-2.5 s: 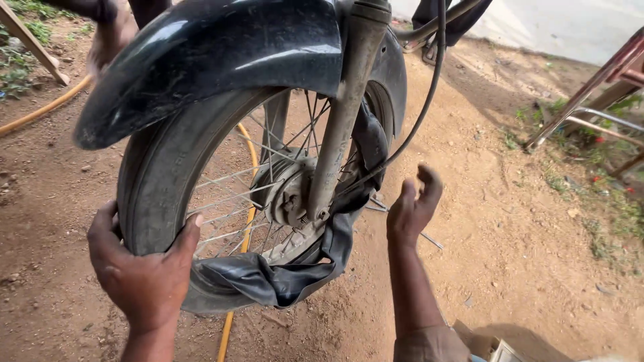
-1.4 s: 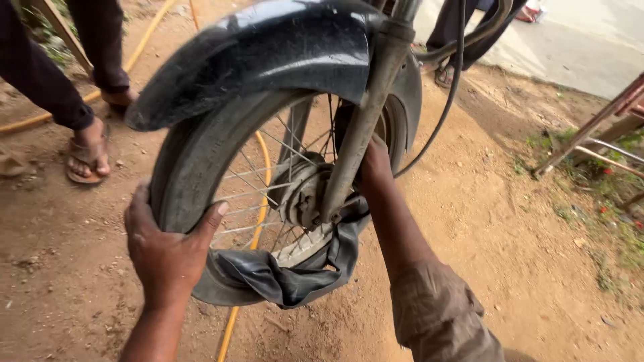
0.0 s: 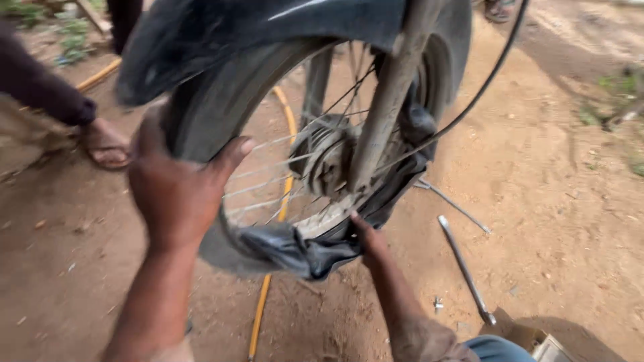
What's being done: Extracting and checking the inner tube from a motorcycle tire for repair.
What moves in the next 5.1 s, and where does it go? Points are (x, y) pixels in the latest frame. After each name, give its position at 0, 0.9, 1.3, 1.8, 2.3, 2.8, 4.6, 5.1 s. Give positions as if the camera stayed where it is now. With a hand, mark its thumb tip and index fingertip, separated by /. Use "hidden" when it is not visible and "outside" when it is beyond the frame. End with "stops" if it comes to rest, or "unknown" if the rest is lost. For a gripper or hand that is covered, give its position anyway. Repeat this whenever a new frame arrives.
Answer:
black rubber inner tube: (337, 246) (365, 258) (388, 298) (390, 300) (340, 285) (334, 277) (370, 272) (354, 276)
left hand: (250, 143)/(183, 111) (228, 169)/(134, 128) (229, 178)/(134, 117) (228, 176)/(129, 119) (242, 186)/(142, 129) (208, 226)/(199, 210) unknown
right hand: (352, 216)/(356, 215) (289, 252)/(287, 244) (294, 287)/(303, 285) (309, 319)/(312, 306) (419, 201)/(414, 191) (400, 71)/(405, 55) (397, 46)/(410, 67) (385, 64)/(400, 71)

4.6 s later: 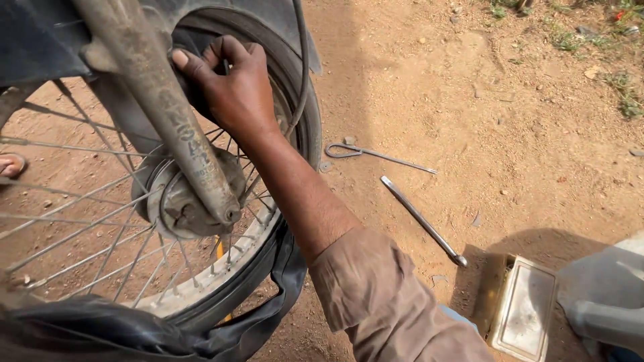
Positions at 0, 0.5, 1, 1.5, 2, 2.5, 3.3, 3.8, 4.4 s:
black rubber inner tube: (257, 327) (238, 341) outside (196, 347) hidden hidden outside outside outside
spoked motorcycle front wheel with tire: hidden (188, 196) (108, 239) outside outside outside outside (93, 259) (122, 231)
right hand: (179, 58)/(215, 74) (189, 79)/(215, 80) (206, 74)/(205, 59) (200, 62)/(218, 57) (208, 82)/(217, 81) (253, 119)/(252, 120) (203, 93)/(195, 99) (331, 183)/(334, 178) (279, 203)/(281, 203)

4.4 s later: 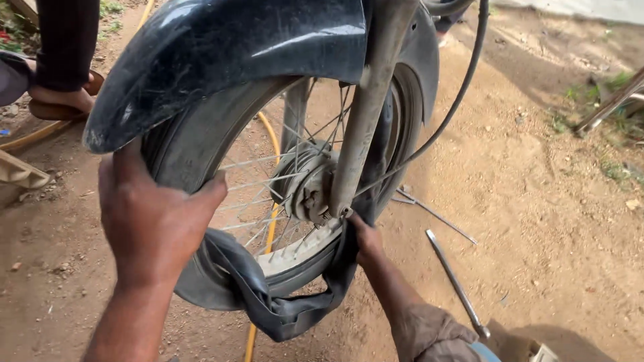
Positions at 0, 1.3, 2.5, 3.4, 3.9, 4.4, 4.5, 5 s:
black rubber inner tube: (317, 305) (275, 357) (233, 353) (237, 320) (279, 296) (282, 332) (288, 332) (289, 331)
spoked motorcycle front wheel with tire: (304, 181) (298, 201) (280, 204) (263, 202) (276, 195) (289, 207) (285, 209) (281, 214)
left hand: (220, 185)/(141, 141) (215, 207)/(118, 175) (223, 197)/(118, 175) (224, 178)/(145, 152) (225, 193)/(129, 169) (225, 196)/(127, 165) (223, 198)/(123, 166) (223, 193)/(119, 163)
right hand: (351, 211)/(348, 212) (356, 98)/(347, 100) (365, 78)/(350, 88) (343, 93)/(351, 99) (359, 84)/(352, 95) (380, 99)/(361, 101) (386, 95)/(368, 101) (423, 165)/(427, 168)

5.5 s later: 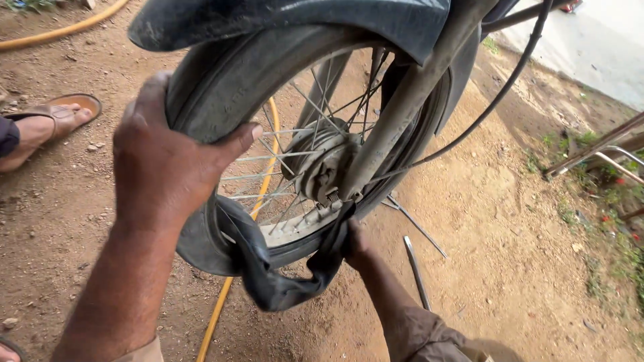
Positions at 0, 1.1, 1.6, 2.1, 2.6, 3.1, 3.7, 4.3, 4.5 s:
black rubber inner tube: (312, 282) (285, 301) (288, 299) (285, 304) (295, 302) (293, 278) (276, 282) (280, 297) (294, 294)
spoked motorcycle front wheel with tire: (322, 161) (318, 167) (313, 170) (314, 167) (318, 169) (317, 159) (328, 159) (336, 172) (341, 165)
left hand: (259, 132)/(184, 84) (258, 142)/(160, 87) (258, 141)/(162, 84) (259, 138)/(157, 88) (244, 148)/(155, 102) (187, 225)/(182, 206) (249, 126)/(205, 128) (279, 112)/(190, 71) (239, 198)/(173, 171)
right hand: (357, 211)/(335, 213) (376, 164)/(393, 137) (342, 86)/(408, 65) (359, 82)/(363, 61) (440, 147)/(438, 141) (402, 95)/(401, 89) (418, 127)/(420, 118) (393, 140)/(415, 128) (432, 170)/(435, 160)

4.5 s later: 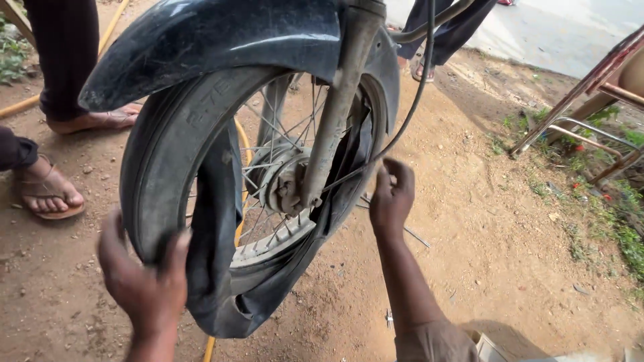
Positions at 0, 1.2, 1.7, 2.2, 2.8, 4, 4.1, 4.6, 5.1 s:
black rubber inner tube: (257, 302) (264, 307) outside (260, 313) (260, 313) (270, 215) (274, 213) (251, 198) (264, 124)
spoked motorcycle front wheel with tire: (280, 179) (273, 190) (271, 194) (277, 185) (273, 188) (269, 181) stops
left hand: (189, 224)/(128, 213) (200, 172)/(113, 148) (198, 178)/(112, 153) (201, 175)/(116, 153) (188, 230)/(113, 218) (242, 150)/(255, 167) (243, 156)/(263, 164) (225, 213)/(228, 216) (274, 159)/(240, 121)
right hand: (374, 168)/(376, 159) (360, 198)/(359, 202) (374, 265)/(381, 253) (371, 259)/(381, 243) (281, 158)/(275, 146) (285, 169)/(272, 153) (289, 172)/(275, 154) (298, 136)/(285, 121) (284, 115)/(266, 109)

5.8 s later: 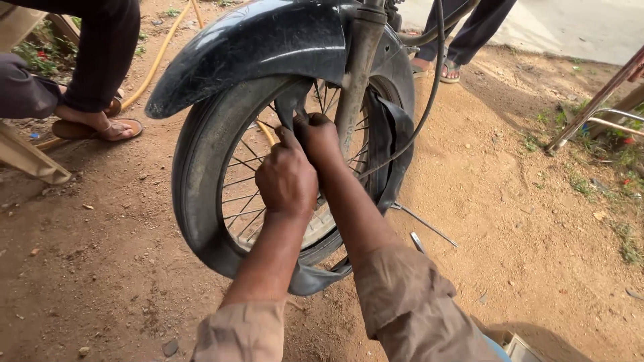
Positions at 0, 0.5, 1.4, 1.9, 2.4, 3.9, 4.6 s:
black rubber inner tube: (290, 106) (284, 115) (281, 199) (269, 195) (240, 206) (245, 162) (241, 166)
spoked motorcycle front wheel with tire: (300, 169) (300, 169) (290, 171) (286, 168) (297, 167) (301, 172) (301, 172)
left hand: (295, 147)/(280, 133) (290, 162)/(275, 161) (203, 219)/(203, 218) (222, 139)/(189, 169) (202, 103)/(185, 99) (203, 281)/(184, 290) (259, 255)/(225, 257)
right hand: (297, 116)/(299, 121) (271, 120)/(305, 81) (283, 131)/(323, 84) (295, 85)/(344, 85) (262, 117)/(297, 96) (355, 172)/(375, 138) (352, 159)/(366, 148)

